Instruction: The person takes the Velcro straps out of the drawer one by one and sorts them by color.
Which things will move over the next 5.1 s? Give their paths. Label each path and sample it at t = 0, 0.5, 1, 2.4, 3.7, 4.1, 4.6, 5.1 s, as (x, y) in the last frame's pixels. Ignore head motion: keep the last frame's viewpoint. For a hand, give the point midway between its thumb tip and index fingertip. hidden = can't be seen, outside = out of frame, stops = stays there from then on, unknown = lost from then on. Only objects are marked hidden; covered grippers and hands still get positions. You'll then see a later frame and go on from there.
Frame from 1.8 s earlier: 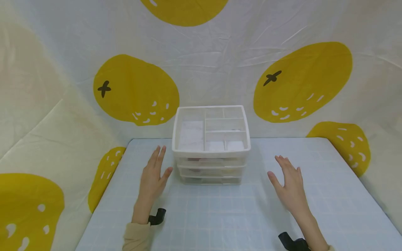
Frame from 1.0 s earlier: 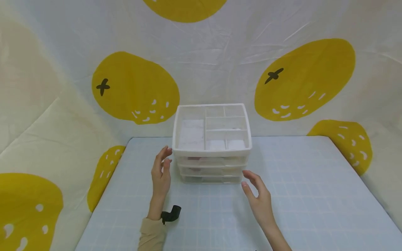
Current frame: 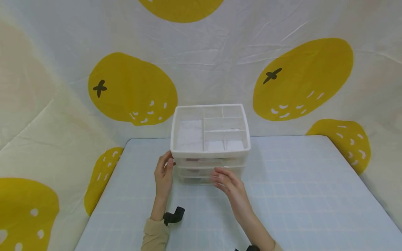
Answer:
clear plastic drawer: (210, 161) (210, 161) (210, 161) (209, 163) (210, 171) (210, 176) (210, 181) (210, 182)
right hand: (217, 173) (212, 170) (209, 167) (212, 166) (212, 182) (212, 189) (212, 197) (211, 201)

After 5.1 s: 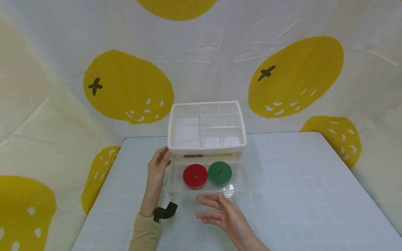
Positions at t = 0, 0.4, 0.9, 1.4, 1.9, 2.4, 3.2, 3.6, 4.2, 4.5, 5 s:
green Velcro strap roll: (220, 173) (220, 173) (220, 173) (220, 173) (220, 174) (220, 174) (222, 175) (224, 173) (228, 168) (234, 165) (251, 158)
right hand: (208, 196) (210, 210) (218, 200) (218, 183) (216, 180) (215, 180) (215, 181) (217, 180) (221, 174) (228, 169) (247, 160)

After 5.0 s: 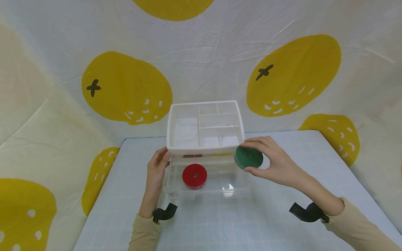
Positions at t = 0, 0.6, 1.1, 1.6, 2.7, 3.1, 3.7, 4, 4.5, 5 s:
green Velcro strap roll: (249, 157) (263, 150) (265, 152) (263, 155) (259, 162) stops
right hand: (245, 159) (260, 152) (261, 151) (259, 153) (255, 161) (255, 161) (258, 160) (257, 159) (254, 160) (241, 164)

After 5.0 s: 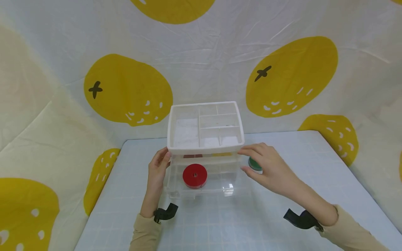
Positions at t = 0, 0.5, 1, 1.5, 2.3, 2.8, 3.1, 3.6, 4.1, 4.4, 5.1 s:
red Velcro strap roll: (195, 176) (195, 176) (195, 176) (195, 176) (194, 176) (199, 176) (201, 175) (208, 170) (220, 164) (232, 162) (259, 162)
right hand: (240, 163) (213, 171) (200, 175) (194, 180) (192, 183) (194, 184) (197, 183) (205, 177) (218, 172) (231, 170) (258, 169)

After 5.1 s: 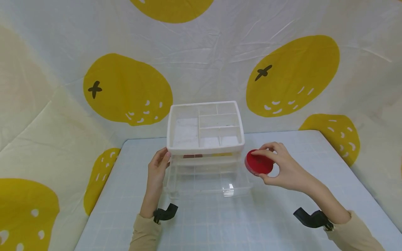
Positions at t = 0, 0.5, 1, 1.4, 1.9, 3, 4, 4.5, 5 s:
red Velcro strap roll: (259, 162) (267, 168) (265, 174) (264, 178) stops
right hand: (258, 169) (266, 173) (264, 177) (262, 179) (262, 181) (258, 188) (219, 216) (206, 206) (205, 197)

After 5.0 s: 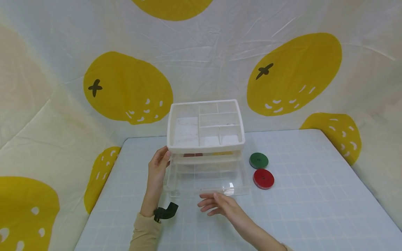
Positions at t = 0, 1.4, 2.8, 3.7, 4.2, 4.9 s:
clear plastic drawer: (207, 176) (206, 167) (207, 158) stops
right hand: (205, 196) (204, 178) (202, 160) (204, 163) (207, 172) (209, 169)

